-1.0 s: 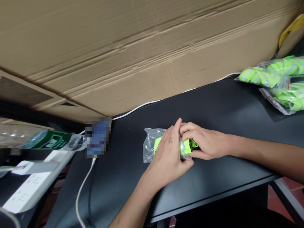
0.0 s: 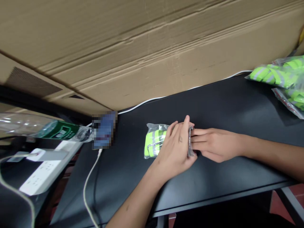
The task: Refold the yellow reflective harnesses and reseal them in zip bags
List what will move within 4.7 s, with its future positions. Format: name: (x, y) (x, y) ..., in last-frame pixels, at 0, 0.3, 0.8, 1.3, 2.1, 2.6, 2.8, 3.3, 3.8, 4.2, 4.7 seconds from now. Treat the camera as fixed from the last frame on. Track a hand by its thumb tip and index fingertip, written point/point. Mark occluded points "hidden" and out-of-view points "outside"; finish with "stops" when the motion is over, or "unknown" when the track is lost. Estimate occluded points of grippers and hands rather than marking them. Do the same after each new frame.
yellow reflective harness: (159, 143) (189, 155) (199, 156) (202, 162) (205, 170) (206, 173) (203, 174) (197, 163) (196, 159) (199, 156) (201, 158)
clear zip bag: (161, 142) (187, 151) (200, 154) (202, 160) (205, 168) (206, 170) (204, 170) (198, 160) (197, 155) (199, 153) (202, 155)
left hand: (192, 149)/(193, 116) (197, 169)/(190, 111) (194, 126)/(200, 124) (197, 131)/(200, 128) (205, 135)/(209, 134) (207, 137)/(210, 133) (209, 136)/(209, 132) (193, 130)/(191, 122) (185, 127)/(183, 119) (184, 125)/(181, 119) (186, 126)/(179, 118)
right hand: (198, 150)/(192, 152) (214, 155)/(202, 139) (208, 132)/(213, 127) (213, 120)/(215, 125) (208, 136)/(216, 136) (211, 139)/(214, 132) (205, 141)/(211, 133) (211, 127)/(215, 132) (207, 120)/(213, 125) (210, 117)/(216, 123) (208, 122)/(213, 127)

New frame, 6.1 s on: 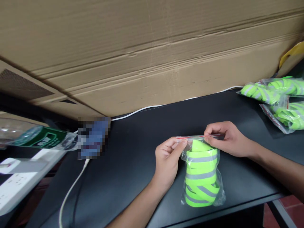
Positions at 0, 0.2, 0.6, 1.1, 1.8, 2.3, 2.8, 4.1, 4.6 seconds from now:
yellow reflective harness: (202, 174) (203, 175) (206, 179) (210, 192) (213, 183) (196, 143) (291, 64) (174, 137) (129, 162)
clear zip bag: (202, 171) (203, 173) (206, 176) (210, 189) (213, 181) (194, 142) (289, 61) (175, 135) (130, 159)
left hand: (189, 140)/(190, 140) (189, 140)/(192, 140) (189, 141)/(190, 147) (201, 149)/(201, 153) (197, 149)/(199, 153) (177, 133)/(176, 141) (184, 136)/(187, 141) (184, 142)/(169, 133) unknown
right hand: (203, 141)/(207, 145) (203, 142)/(208, 147) (204, 144)/(207, 148) (202, 152)/(208, 154) (204, 150)/(221, 150) (195, 155)/(198, 131) (276, 81)/(292, 63) (199, 167)/(184, 155) (227, 116)/(220, 110)

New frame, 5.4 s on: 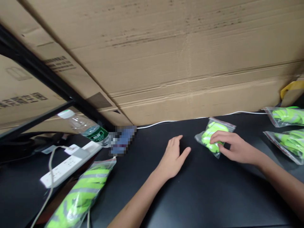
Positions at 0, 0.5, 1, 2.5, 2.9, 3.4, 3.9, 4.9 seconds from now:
yellow reflective harness: (213, 137) (196, 132) (198, 134) (208, 144) (212, 153) (208, 147) stops
clear zip bag: (215, 135) (198, 131) (200, 135) (210, 147) (216, 157) (211, 150) (209, 148) (207, 147)
left hand: (188, 149)/(183, 138) (184, 132)/(180, 124) (190, 138)/(192, 132) (206, 157)/(202, 163) (208, 163)/(209, 143) (203, 147)/(203, 139) (203, 149)/(201, 141) (201, 151)/(200, 141)
right hand: (220, 143)/(212, 143) (215, 146)/(212, 137) (215, 139)/(210, 137) (216, 141)/(218, 140) (221, 147)/(217, 148) (220, 145)/(215, 144) (211, 150)/(217, 141) (211, 150)/(208, 138)

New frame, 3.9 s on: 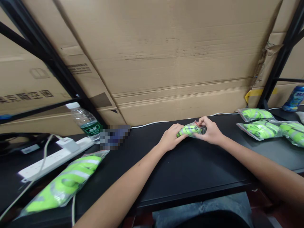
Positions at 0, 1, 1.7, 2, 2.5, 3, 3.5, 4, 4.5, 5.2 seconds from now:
yellow reflective harness: (190, 130) (191, 130) (197, 126) (206, 122) (190, 137) (194, 124) (184, 137) (190, 139) (184, 137) (183, 142)
clear zip bag: (191, 130) (189, 130) (188, 127) (164, 116) (173, 113) (167, 117) (168, 121) (194, 111) (240, 111) (237, 117)
left hand: (188, 135)/(187, 131) (186, 135)/(186, 130) (183, 131)/(180, 132) (159, 120)/(155, 123) (168, 115)/(168, 119) (166, 116)/(166, 122) (166, 120)/(166, 121) (185, 123)/(188, 130) (197, 141)/(191, 132) (189, 138)/(177, 131)
right hand: (194, 135)/(198, 127) (193, 134)/(192, 127) (197, 128)/(197, 123) (206, 121)/(205, 119) (193, 137)/(193, 131) (201, 127)/(196, 126) (191, 144)/(186, 138) (199, 118)/(195, 119) (241, 109)/(247, 107) (195, 132)/(193, 125)

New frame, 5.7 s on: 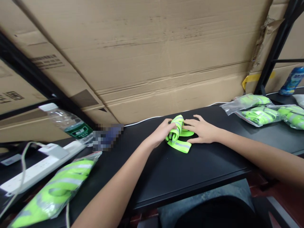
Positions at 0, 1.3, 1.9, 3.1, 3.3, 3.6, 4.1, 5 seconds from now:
yellow reflective harness: (178, 133) (172, 133) (178, 127) (182, 131) (182, 133) (183, 132) (184, 131) (187, 138)
left hand: (175, 126)/(176, 122) (171, 126)/(169, 125) (179, 138)/(176, 126) (180, 134)/(176, 132) (181, 138)/(173, 136) (181, 140)/(175, 133) unknown
right hand: (187, 142)/(181, 129) (185, 142)/(183, 140) (190, 126)/(184, 119) (188, 129)/(185, 124) (189, 134)/(189, 129) (189, 137)/(191, 131) (195, 145)/(192, 134) (198, 166)/(194, 155)

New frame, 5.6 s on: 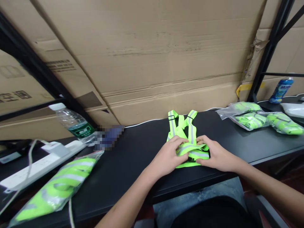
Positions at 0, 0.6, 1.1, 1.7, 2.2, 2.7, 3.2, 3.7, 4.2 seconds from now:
yellow reflective harness: (186, 142) (179, 145) (185, 150) (185, 151) (186, 149) (186, 149) (184, 148) stops
left hand: (187, 154)/(189, 143) (139, 154)/(142, 148) (131, 166)/(134, 152) (156, 170)/(161, 158) (186, 129)/(181, 127) (188, 135)/(186, 129) (182, 131)/(181, 125) (181, 128)/(179, 123) (179, 126)/(177, 122)
right hand: (198, 160)/(195, 144) (208, 147)/(207, 145) (228, 139)/(235, 129) (207, 157)/(203, 143) (183, 128)/(184, 125) (185, 127)/(186, 121) (182, 133)/(183, 125) (180, 138)/(180, 126) (183, 128)/(180, 128)

